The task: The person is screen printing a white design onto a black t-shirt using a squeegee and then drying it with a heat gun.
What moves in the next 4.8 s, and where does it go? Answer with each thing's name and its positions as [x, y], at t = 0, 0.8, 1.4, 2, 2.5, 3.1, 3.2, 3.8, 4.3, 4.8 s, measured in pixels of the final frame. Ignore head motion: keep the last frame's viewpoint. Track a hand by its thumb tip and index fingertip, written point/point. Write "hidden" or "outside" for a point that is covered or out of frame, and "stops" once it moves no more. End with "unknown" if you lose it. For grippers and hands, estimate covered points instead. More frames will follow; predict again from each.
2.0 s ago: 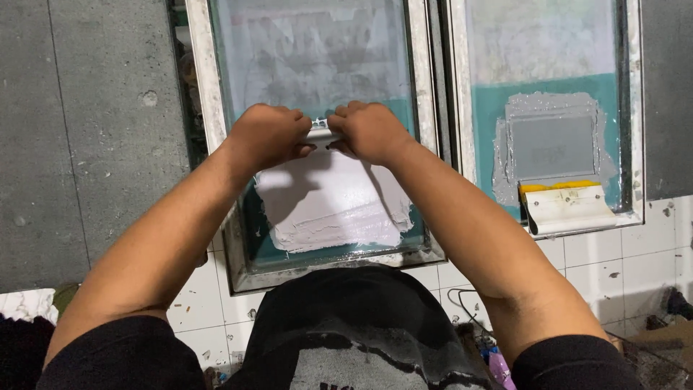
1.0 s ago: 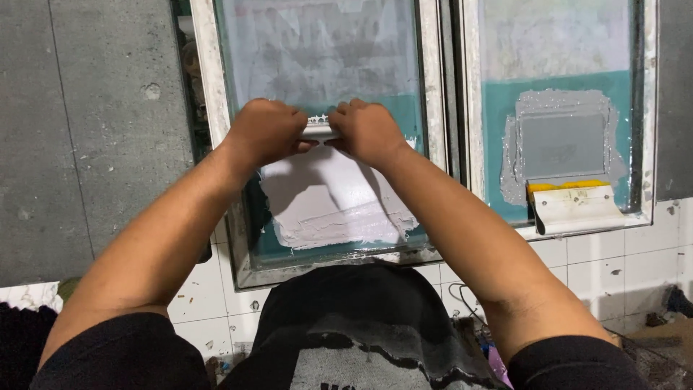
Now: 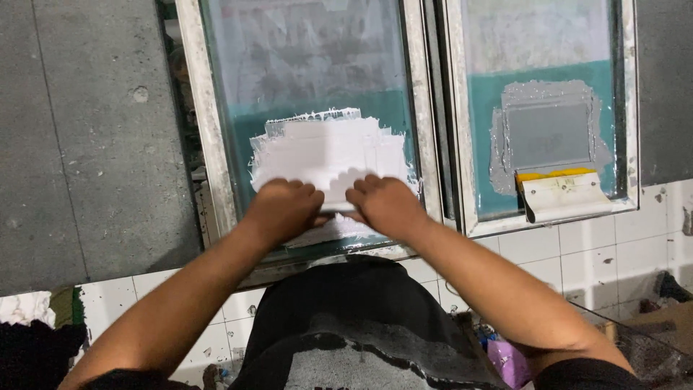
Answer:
aluminum squeegee with yellow blade: [337, 205] [343, 135] [356, 226] [328, 150] [313, 137] [325, 217] [327, 229] [333, 140] [335, 164] [349, 229]
left hand: [323, 219]/[312, 205] [332, 156]/[318, 138] [346, 240]/[335, 225] [314, 173]/[302, 156] [299, 159]/[287, 140] [312, 227]/[304, 219] [313, 239]/[307, 230] [320, 160]/[307, 147] [327, 177]/[316, 166] [336, 241]/[328, 231]
right hand: [350, 215]/[355, 202] [356, 151]/[365, 135] [373, 235]/[376, 222] [346, 170]/[351, 153] [331, 153]/[336, 138] [341, 219]/[345, 213] [344, 229]/[347, 224] [356, 152]/[352, 137] [351, 165]/[356, 162] [366, 234]/[367, 226]

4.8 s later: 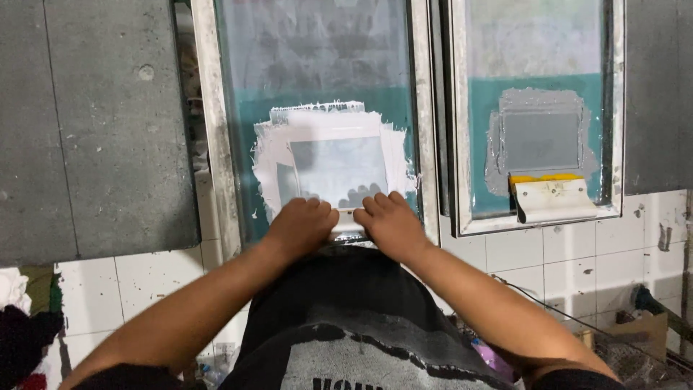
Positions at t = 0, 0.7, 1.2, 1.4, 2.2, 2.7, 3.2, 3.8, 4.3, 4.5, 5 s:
aluminum squeegee with yellow blade: [345, 221] [322, 128] [320, 135] [320, 142] [326, 220] [342, 207] [359, 141] [360, 198] [362, 229] [362, 223] [318, 147]
left hand: [332, 232]/[325, 222] [307, 143]/[298, 130] [309, 150]/[298, 135] [309, 158]/[298, 145] [312, 230]/[307, 225] [330, 222]/[317, 208] [348, 153]/[334, 143] [346, 208]/[339, 198] [350, 244]/[340, 233] [350, 234]/[340, 222] [301, 157]/[289, 147]
right hand: [362, 227]/[364, 219] [340, 129]/[345, 131] [337, 130]/[344, 135] [336, 140]/[341, 141] [341, 215]/[347, 219] [359, 214]/[360, 203] [376, 138]/[379, 141] [370, 209]/[375, 196] [377, 227]/[378, 228] [380, 219]/[380, 220] [338, 141]/[338, 141]

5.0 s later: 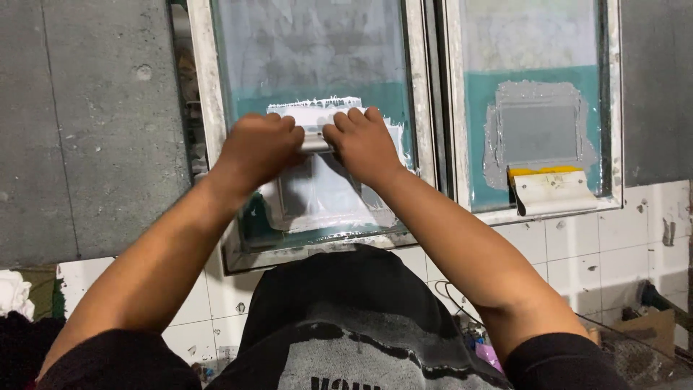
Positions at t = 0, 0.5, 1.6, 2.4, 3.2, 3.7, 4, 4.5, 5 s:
aluminum squeegee with yellow blade: [314, 141] [302, 136] [331, 209] [328, 163] [326, 116] [327, 115] [327, 111] [327, 118] [330, 160]
left hand: [297, 151]/[285, 142] [294, 151]/[283, 139] [315, 219]/[310, 209] [316, 174]/[309, 160] [312, 130]/[301, 118] [316, 128]/[301, 115] [317, 126]/[302, 113] [311, 126]/[304, 117] [311, 164]/[310, 165]
right hand: [334, 135]/[334, 135] [316, 135]/[319, 132] [343, 217]/[349, 204] [338, 173]/[351, 160] [335, 128]/[348, 111] [333, 125]/[349, 110] [335, 121]/[349, 107] [341, 127]/[346, 114] [341, 164]/[346, 161]

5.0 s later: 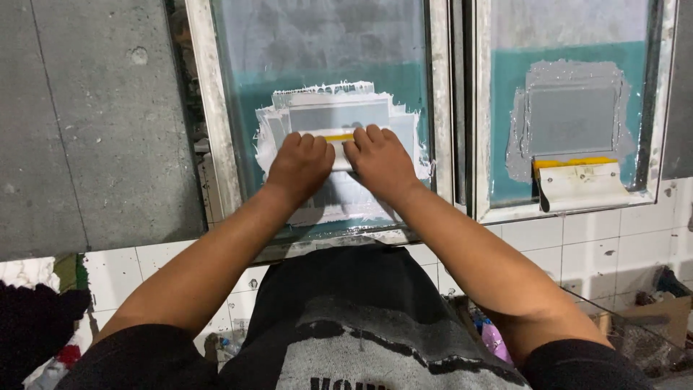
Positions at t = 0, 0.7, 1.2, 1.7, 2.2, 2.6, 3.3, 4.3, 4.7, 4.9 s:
aluminum squeegee with yellow blade: [341, 152] [347, 208] [314, 118] [335, 199] [363, 150] [369, 161] [349, 170] [335, 215] [348, 175] [356, 123]
left hand: [321, 155]/[320, 157] [329, 209]/[326, 208] [296, 123]/[290, 120] [320, 208]/[316, 204] [347, 151]/[339, 147] [350, 161]/[342, 166] [333, 179]/[328, 169] [319, 222]/[313, 218] [336, 187]/[322, 175] [342, 135]/[330, 124]
right hand: [352, 157]/[358, 154] [362, 205]/[364, 205] [330, 125]/[334, 116] [346, 199]/[351, 200] [376, 150]/[378, 144] [378, 166]/[381, 160] [360, 176]/[368, 166] [351, 215]/[353, 212] [360, 183]/[363, 168] [375, 129]/[375, 118]

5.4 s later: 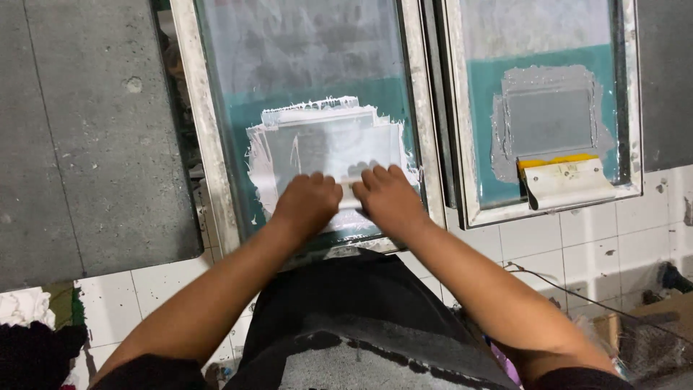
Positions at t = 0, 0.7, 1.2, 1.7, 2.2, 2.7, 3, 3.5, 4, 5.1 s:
aluminum squeegee with yellow blade: [348, 194] [314, 136] [321, 175] [334, 227] [333, 225] [327, 222] [322, 222] [328, 223] [329, 223] [332, 240]
left hand: [329, 200]/[326, 198] [295, 145]/[289, 141] [303, 188]/[303, 177] [321, 232]/[314, 234] [322, 235]/[312, 225] [328, 244]/[307, 223] [289, 245]/[266, 224] [243, 265]/[220, 249] [234, 251]/[237, 273] [220, 241]/[239, 257]
right hand: [354, 205]/[362, 193] [330, 138]/[332, 134] [330, 178]/[333, 170] [348, 224]/[355, 227] [347, 217]/[355, 224] [348, 222]/[351, 222] [349, 222]/[350, 219] [348, 224]/[350, 224] [349, 235]/[348, 218] [347, 256]/[352, 242]

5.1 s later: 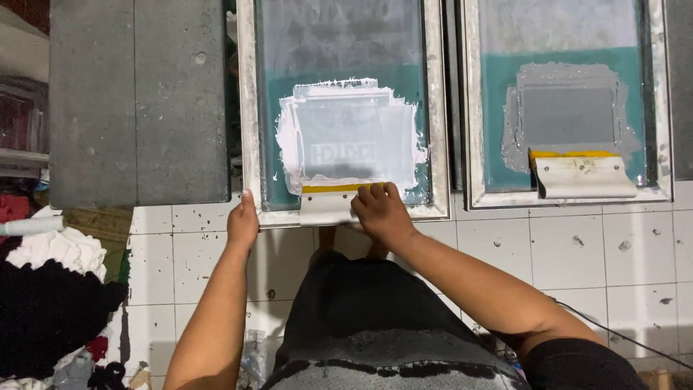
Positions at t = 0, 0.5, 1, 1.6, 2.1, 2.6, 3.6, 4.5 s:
aluminum squeegee with yellow blade: [342, 204] [348, 205] [348, 205] [325, 188] [271, 131] [184, 123] [130, 174] [143, 194]
screen printing frame with white ink: [341, 87] [341, 87] [342, 85] [312, 36] outside outside [137, 42] [146, 66]
left hand: [246, 192]/[261, 213] [247, 192]/[263, 212] [249, 195]/[265, 214] [197, 183]/[216, 199] [130, 134]/[162, 163] [39, 117]/[77, 151] [21, 159]/[52, 185] [47, 185]/[77, 201]
right hand: [353, 218]/[359, 205] [443, 207]/[459, 200] [442, 185]/[455, 199] [454, 156]/[439, 172] [414, 82]/[408, 115] [326, 80]/[335, 112] [227, 156]/[232, 175] [222, 175]/[231, 190]

